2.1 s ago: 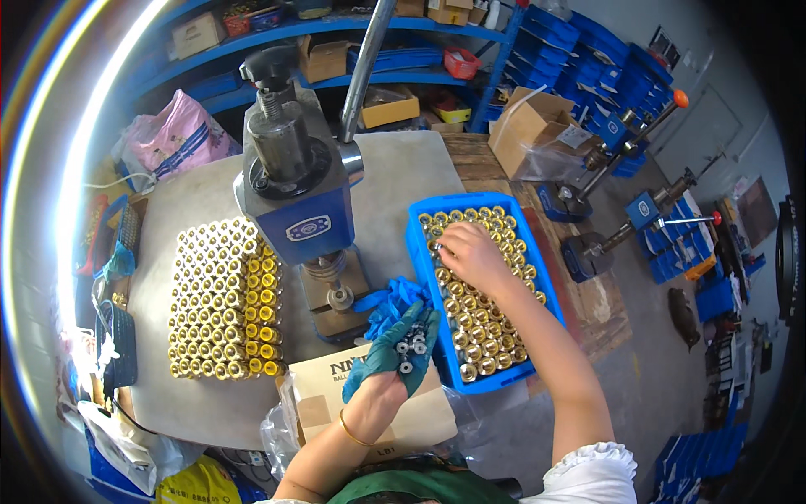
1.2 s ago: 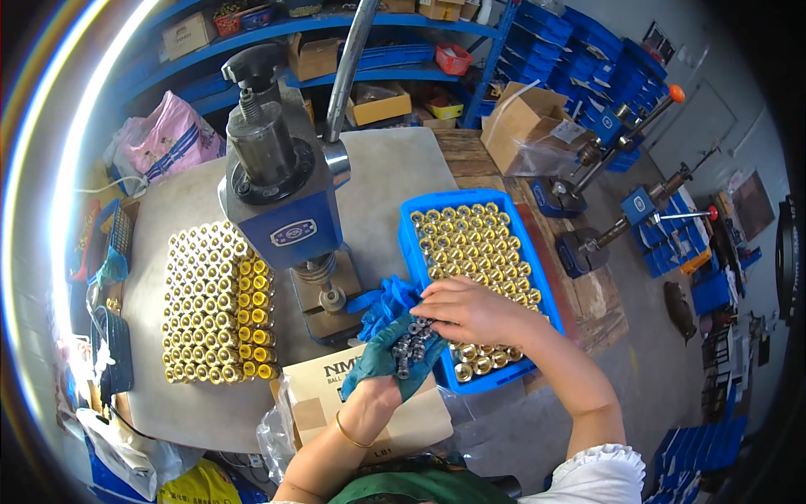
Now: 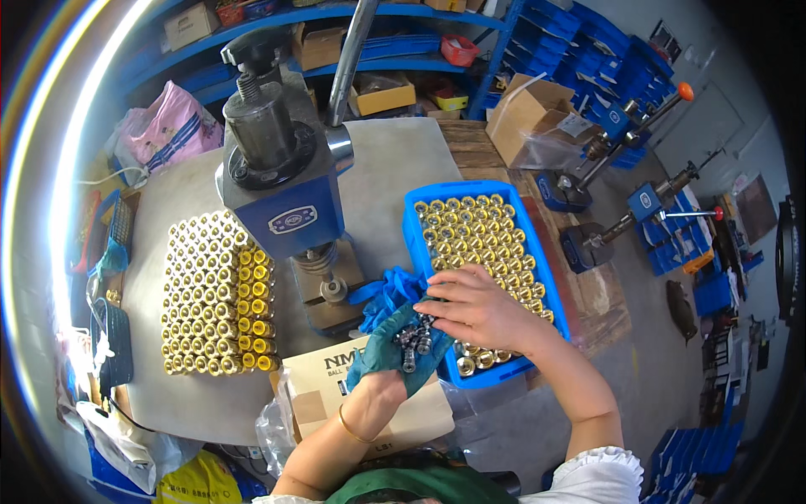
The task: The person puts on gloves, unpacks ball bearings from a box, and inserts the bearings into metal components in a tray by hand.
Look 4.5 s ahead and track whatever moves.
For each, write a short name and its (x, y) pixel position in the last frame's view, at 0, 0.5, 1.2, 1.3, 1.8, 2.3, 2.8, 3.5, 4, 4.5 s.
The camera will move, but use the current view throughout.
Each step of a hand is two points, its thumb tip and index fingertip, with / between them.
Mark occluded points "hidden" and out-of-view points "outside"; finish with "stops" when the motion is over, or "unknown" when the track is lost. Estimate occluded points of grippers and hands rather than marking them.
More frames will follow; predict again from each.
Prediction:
handful of small steel ball bearings: (414, 341) (418, 340) (420, 341) (425, 344) (422, 344) (424, 324) (435, 335) (435, 333) (429, 336) (421, 331)
left hand: (409, 310)/(427, 295) (413, 310)/(435, 293) (411, 310)/(432, 297) (418, 311)/(439, 300) (422, 310)/(439, 303) (417, 306)/(431, 296) (432, 315)/(444, 301) (430, 312)/(444, 299) (423, 316)/(436, 303) (414, 306)/(428, 295)
right hand: (436, 327)/(429, 309) (440, 315)/(442, 303) (445, 317)/(438, 306) (447, 323)/(442, 310) (455, 301)/(457, 289) (474, 266)/(473, 258) (474, 267)/(475, 255) (511, 247)/(498, 229) (445, 323)/(443, 312) (441, 290)/(441, 279)

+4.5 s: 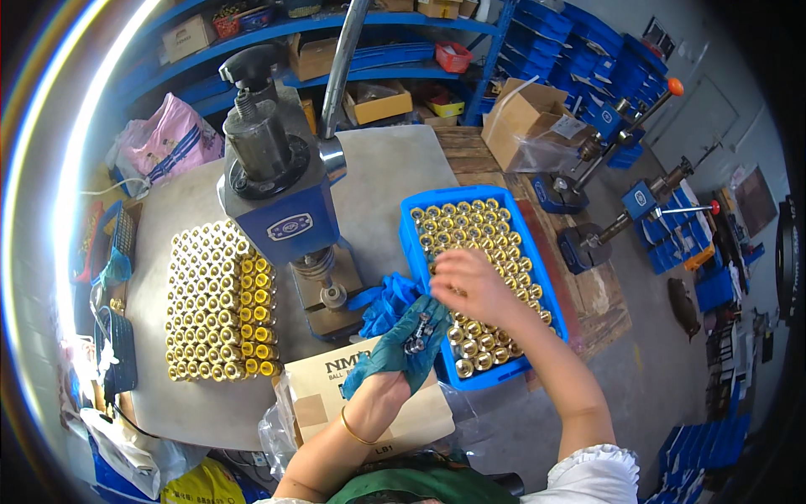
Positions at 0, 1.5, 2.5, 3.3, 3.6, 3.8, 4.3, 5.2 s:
handful of small steel ball bearings: (419, 334) (420, 341) (430, 340) (431, 337) (432, 339) (433, 338) (433, 336) (436, 343)
left hand: (411, 310)/(426, 299) (418, 314)/(434, 305) (418, 314)/(442, 303) (408, 307)/(444, 296) (414, 313)/(443, 300) (412, 312)/(442, 300) (411, 306)/(447, 298) (410, 306)/(453, 303)
right hand: (438, 293)/(437, 282) (448, 337)/(436, 325) (448, 329)/(445, 316) (455, 335)/(448, 315) (451, 335)/(445, 318) (456, 317)/(458, 303) (501, 245)/(504, 241) (463, 335)/(462, 322)

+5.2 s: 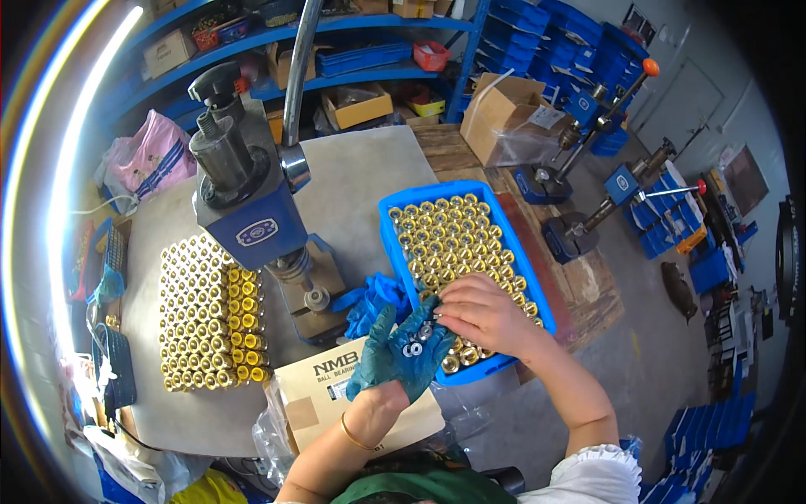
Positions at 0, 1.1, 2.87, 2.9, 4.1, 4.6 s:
handful of small steel ball bearings: (417, 340) (412, 350) (385, 354) (380, 357) hidden (283, 426)
NMB cardboard box lid: (355, 401) (355, 401) (355, 401) (355, 401) (338, 368) (366, 337)
left hand: (388, 305)/(432, 300) (385, 311)/(429, 303) (370, 311)/(407, 303) (368, 313)/(405, 304) (317, 457)/(334, 451) (274, 402)/(292, 384)
right hand: (444, 331)/(441, 318) (429, 346)/(427, 332) (437, 281)/(437, 273) (440, 271)/(440, 263) (377, 387)/(380, 387) (339, 400)/(319, 385)

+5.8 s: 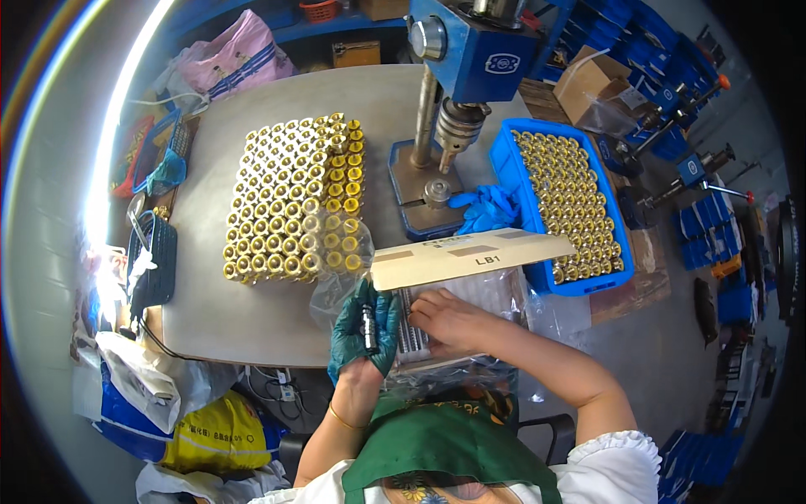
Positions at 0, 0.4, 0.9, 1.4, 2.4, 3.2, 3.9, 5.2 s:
handful of small steel ball bearings: (368, 328) (362, 331) (358, 338) (368, 340) (377, 330) (359, 326) (377, 226) (526, 228)
NMB cardboard box lid: (471, 258) (472, 244) (471, 233) (471, 253) (470, 261) (473, 271) (457, 299) (457, 299)
left hand: (356, 303)/(364, 289) (347, 304)/(355, 286) (343, 313)/(346, 295) (349, 318)/(357, 291) (360, 303)/(374, 287) (342, 301)/(346, 282) (358, 184)/(370, 158) (510, 203)/(520, 191)
right hand: (435, 347)/(416, 323) (408, 319)/(402, 293) (416, 307)/(405, 293) (410, 339)/(404, 300) (402, 344)/(397, 315) (408, 336)/(411, 323) (500, 309)/(490, 303) (553, 239)/(552, 225)

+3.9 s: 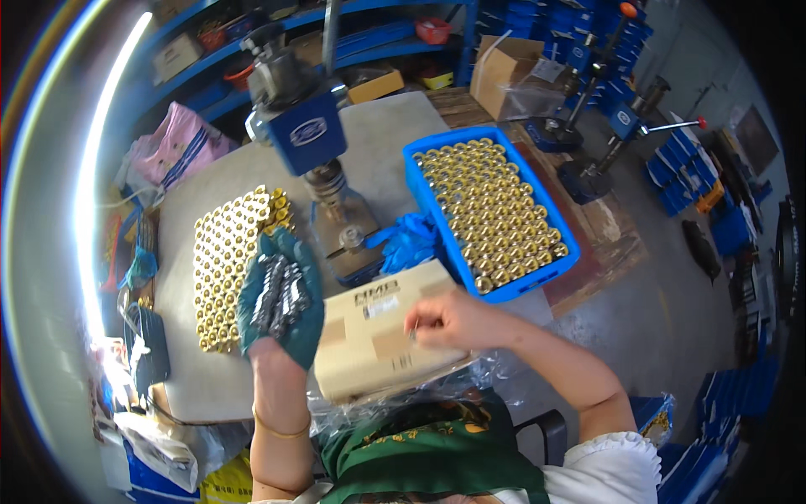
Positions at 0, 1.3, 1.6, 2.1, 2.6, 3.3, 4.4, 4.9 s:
handful of small steel ball bearings: (281, 292) (439, 248) (441, 248) (445, 249) (468, 262) (461, 251) (473, 254) (480, 260)
left hand: (257, 262)/(260, 239) (419, 228)/(428, 213) (421, 230)/(431, 215) (430, 228)/(438, 213) (456, 239)/(468, 229) (455, 226)/(461, 214) (460, 232)/(476, 223) (473, 232)/(487, 223)
right hand: (422, 335)/(414, 330) (467, 251)/(463, 237) (471, 237)/(466, 224) (480, 205)/(478, 197) (490, 235)/(480, 223) (483, 206)/(479, 197) (493, 231)/(487, 217) (507, 195)/(503, 185)

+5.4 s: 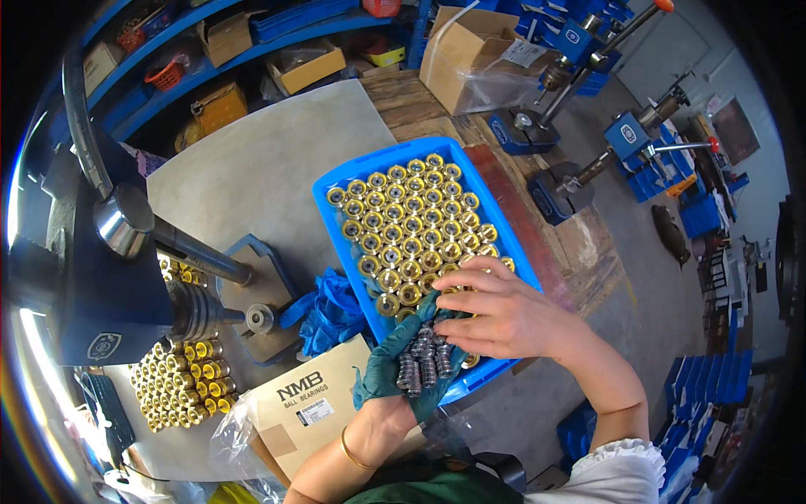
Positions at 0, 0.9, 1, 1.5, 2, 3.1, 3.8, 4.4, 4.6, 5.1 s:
handful of small steel ball bearings: (424, 359) (424, 353) (421, 352) (421, 370) (392, 372) (370, 359) (393, 358) (398, 358) (401, 359) (408, 361)
left hand: (410, 323)/(432, 303) (417, 318)/(432, 296) (413, 315)/(433, 293) (410, 334)/(430, 319) (378, 332)/(402, 311) (351, 325)/(371, 294) (368, 324)/(391, 298) (376, 323)/(396, 297) (380, 324)/(405, 298) (383, 325)/(412, 299)
right hand: (455, 339)/(444, 330) (481, 234)/(480, 221) (477, 250)/(476, 238) (447, 340)/(429, 328) (423, 277)/(422, 264) (404, 301)/(404, 286) (423, 364)/(417, 352) (426, 342)/(421, 327) (429, 347)/(417, 324) (438, 340)/(423, 321)

